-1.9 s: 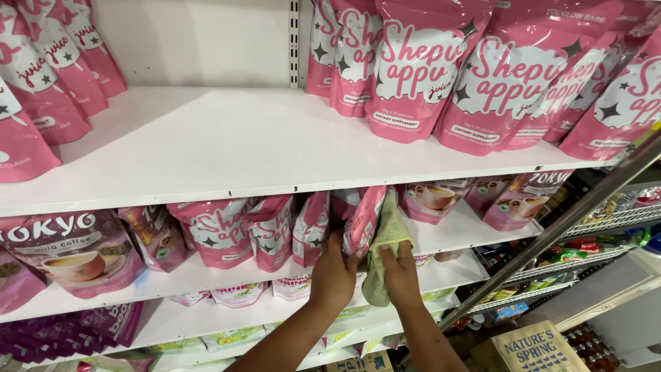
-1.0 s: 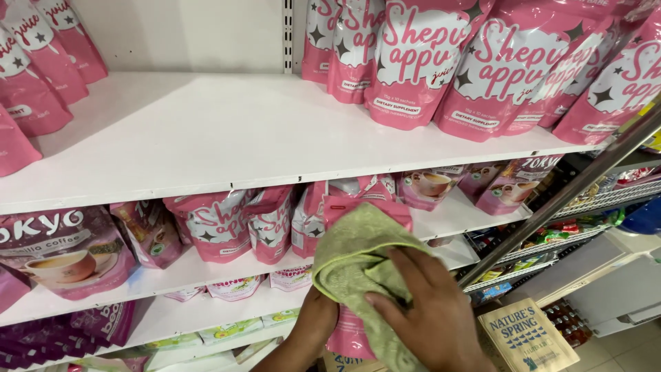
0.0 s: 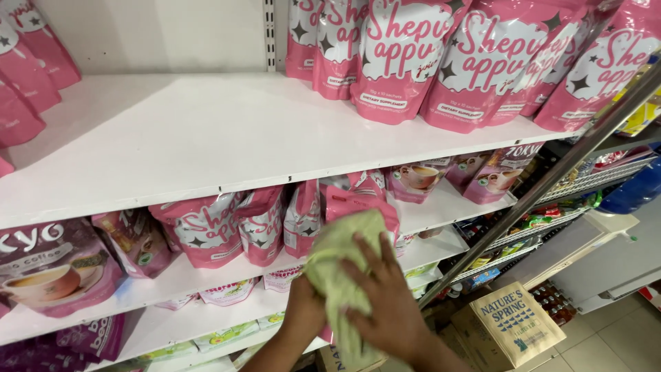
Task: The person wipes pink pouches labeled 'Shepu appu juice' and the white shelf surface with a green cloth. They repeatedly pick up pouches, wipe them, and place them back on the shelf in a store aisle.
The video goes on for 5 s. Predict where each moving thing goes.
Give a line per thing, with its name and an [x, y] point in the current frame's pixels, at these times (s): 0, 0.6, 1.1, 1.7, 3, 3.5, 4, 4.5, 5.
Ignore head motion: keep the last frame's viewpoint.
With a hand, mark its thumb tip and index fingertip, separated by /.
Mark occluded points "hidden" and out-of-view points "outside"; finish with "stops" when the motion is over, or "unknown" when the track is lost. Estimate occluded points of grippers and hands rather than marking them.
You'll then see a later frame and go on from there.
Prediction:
green cloth: [346, 269] [355, 273] [325, 305] [333, 233] [211, 247] [243, 138] [185, 192] [174, 259] [295, 216]
pink Shepu appu juice pouch: [356, 253] [373, 237] [353, 211] [279, 204] [172, 165] [180, 195] [189, 197] [159, 150] [209, 158]
left hand: [329, 274]/[336, 253] [342, 274]/[347, 250] [311, 244]/[309, 215] [250, 242]/[244, 206] [192, 224]/[191, 193] [161, 261]/[168, 197] [180, 268]/[182, 202] [134, 258]/[126, 192] [178, 257]/[135, 161]
right hand: [345, 310]/[343, 261] [352, 315]/[355, 275] [331, 340]/[330, 327] [323, 246]/[346, 198] [248, 303]/[238, 244] [257, 186]/[239, 130] [199, 259]/[186, 195] [205, 323]/[183, 277] [292, 194]/[280, 181]

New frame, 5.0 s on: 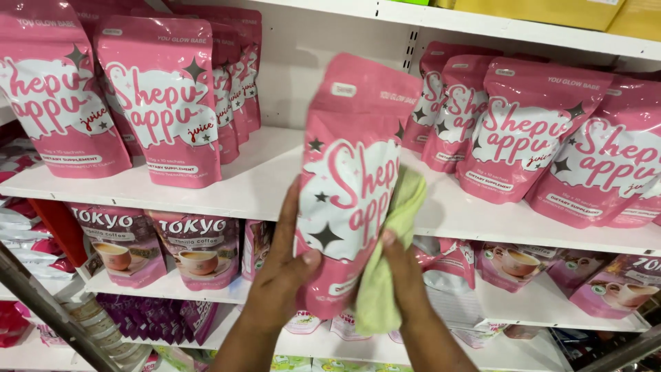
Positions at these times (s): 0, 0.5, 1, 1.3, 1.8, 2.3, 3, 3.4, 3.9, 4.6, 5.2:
green cloth: [390, 253] [395, 197] [361, 186] [364, 197] [358, 197] [353, 190] [362, 201] [378, 230] [394, 286] [348, 314] [329, 300]
pink Shepu appu juice pouch: [349, 191] [336, 138] [327, 107] [312, 91] [311, 80] [312, 80] [314, 87] stops
pink Shepu appu juice pouch: [352, 268] [352, 268] [352, 268] [352, 268] [352, 268] [352, 268] [352, 268] [352, 268] [354, 258] [319, 270] [313, 345]
left hand: [321, 254]/[304, 185] [348, 201]/[304, 141] [325, 165]/[295, 128] [310, 139]/[283, 106] [306, 123]/[276, 87] [306, 120]/[279, 91] [320, 142]/[294, 116] [347, 219]/[334, 183] [354, 283]/[332, 256] [326, 300]/[308, 281] [312, 335]/[304, 301]
right hand: [394, 233]/[382, 221] [376, 210]/[399, 182] [358, 209]/[373, 170] [346, 206]/[344, 166] [341, 204]/[339, 168] [341, 204]/[338, 166] [349, 196]/[352, 162] [401, 260]/[398, 219] [404, 320]/[405, 285] [358, 340]/[362, 314] [325, 310]/[334, 277]

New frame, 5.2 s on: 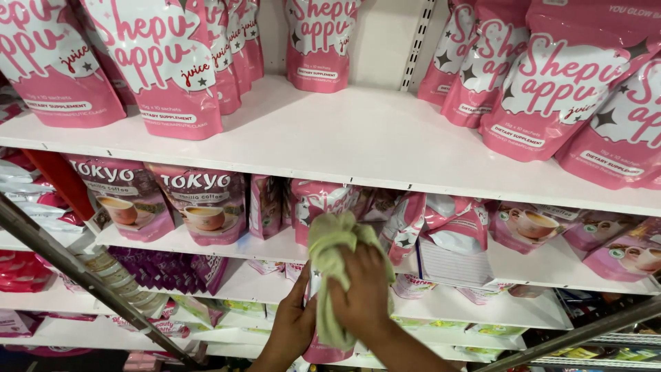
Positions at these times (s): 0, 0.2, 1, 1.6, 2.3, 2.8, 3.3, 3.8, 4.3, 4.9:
green cloth: [339, 263] [322, 270] [351, 273] [372, 310] [320, 288] [362, 266] [388, 314] [541, 190] [364, 245] [443, 206]
pink Shepu appu juice pouch: [322, 305] [328, 285] [320, 273] [331, 267] [330, 296] [329, 319] [357, 284] [392, 218] [417, 165] [400, 161]
left hand: [321, 295]/[313, 262] [315, 298]/[319, 278] [310, 287]/[297, 253] [327, 291]/[298, 246] [294, 275]/[330, 272] [315, 290]/[335, 277] [358, 327]/[350, 274] [381, 258]/[358, 202] [369, 239]/[359, 193] [363, 200]/[348, 147]
right hand: [335, 272]/[344, 240] [324, 295]/[325, 261] [338, 267]/[370, 239] [365, 292]/[368, 282] [328, 354]/[322, 292] [354, 273]/[362, 248] [381, 298]/[379, 280] [516, 200]/[533, 181] [336, 303]/[350, 253] [412, 211]/[425, 181]

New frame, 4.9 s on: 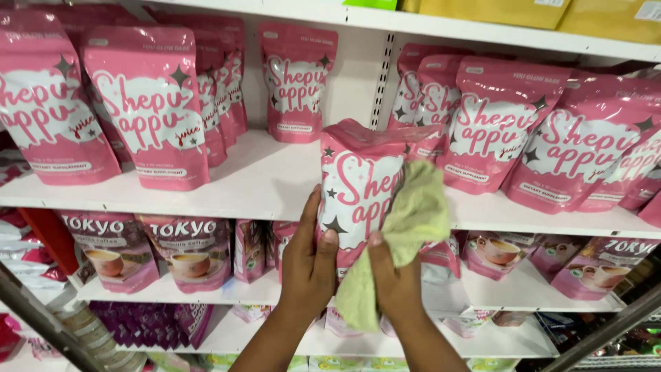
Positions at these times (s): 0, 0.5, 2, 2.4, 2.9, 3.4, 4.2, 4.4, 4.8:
green cloth: [403, 232] [388, 195] [332, 203] stops
pink Shepu appu juice pouch: [362, 196] [340, 147] [299, 108] [299, 106] [300, 109] [297, 111] [302, 110] [299, 111] [290, 108]
left hand: [332, 228]/[318, 187] [341, 199]/[300, 132] [301, 145]/[281, 116] [302, 146]/[280, 114] [299, 149]/[276, 118] [294, 148]/[261, 120] [301, 151]/[295, 130] [297, 152]/[288, 129] [298, 143]/[260, 106]
right hand: [377, 238]/[387, 212] [371, 219]/[374, 196] [310, 202]/[313, 175] [310, 201]/[316, 176] stops

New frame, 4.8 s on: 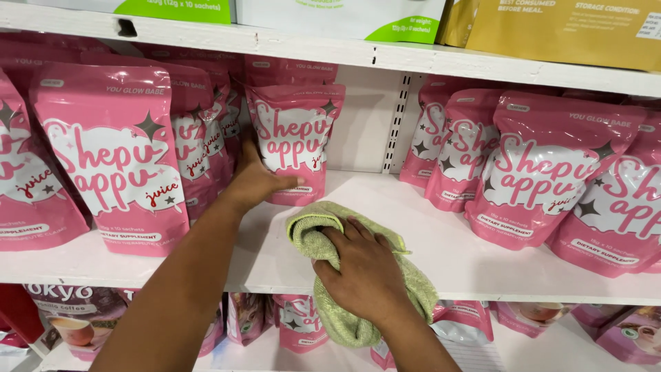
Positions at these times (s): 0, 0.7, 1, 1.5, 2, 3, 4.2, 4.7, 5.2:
green cloth: [349, 266] [350, 266] [351, 267] [355, 268] [385, 294] [502, 343] outside outside outside
pink Shepu appu juice pouch: [293, 143] [283, 139] [284, 140] [283, 133] [290, 134] stops
pink Shepu appu juice pouch: hidden hidden hidden hidden hidden [400, 340] [396, 323] [381, 334] [397, 360]
left hand: [302, 184]/[258, 139] [287, 175]/[252, 138] [284, 176]/[250, 137] [286, 190]/[248, 168] [299, 330]/[303, 306] [387, 371]/[381, 342] outside/[361, 371] outside/[345, 361] outside/[365, 355]
right hand: [319, 263]/[329, 229] [319, 263]/[330, 229] [320, 263]/[328, 230] [316, 280]/[327, 240] [381, 317]/[380, 286] [496, 359]/[514, 335] outside outside outside/[411, 368]

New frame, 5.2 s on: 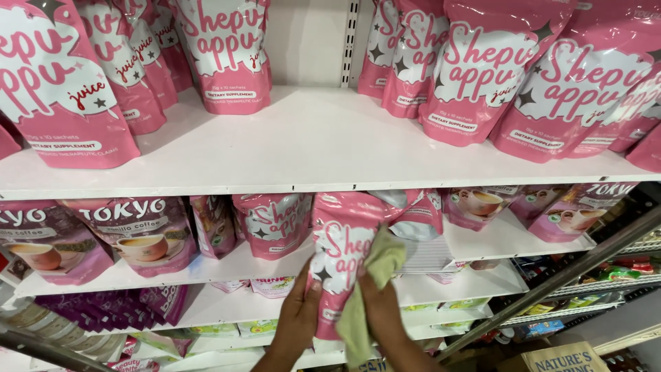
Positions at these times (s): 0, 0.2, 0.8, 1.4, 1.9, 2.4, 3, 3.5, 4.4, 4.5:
green cloth: [372, 289] [367, 316] [349, 301] [319, 307] [314, 313] [377, 306] [395, 290] [380, 256] [390, 314] [384, 312]
pink Shepu appu juice pouch: [346, 258] [343, 257] [346, 249] [344, 252] [338, 253] [355, 284] [359, 273] [346, 275] [364, 269] [367, 247]
left hand: [320, 283]/[317, 256] [315, 272]/[313, 244] [330, 291]/[338, 272] [303, 291]/[326, 288] [297, 294]/[316, 284] [340, 308]/[344, 279] [353, 327]/[340, 266] [339, 295]/[335, 265] [337, 297]/[328, 256] [342, 292]/[324, 234]
right hand: [363, 271]/[361, 266] [361, 291]/[356, 282] [352, 323]/[358, 278] [311, 334]/[308, 308] [329, 309]/[353, 264] [362, 290]/[359, 272] [401, 252]/[405, 241] [366, 281]/[401, 244] [380, 367]/[397, 332] [372, 368]/[389, 333]

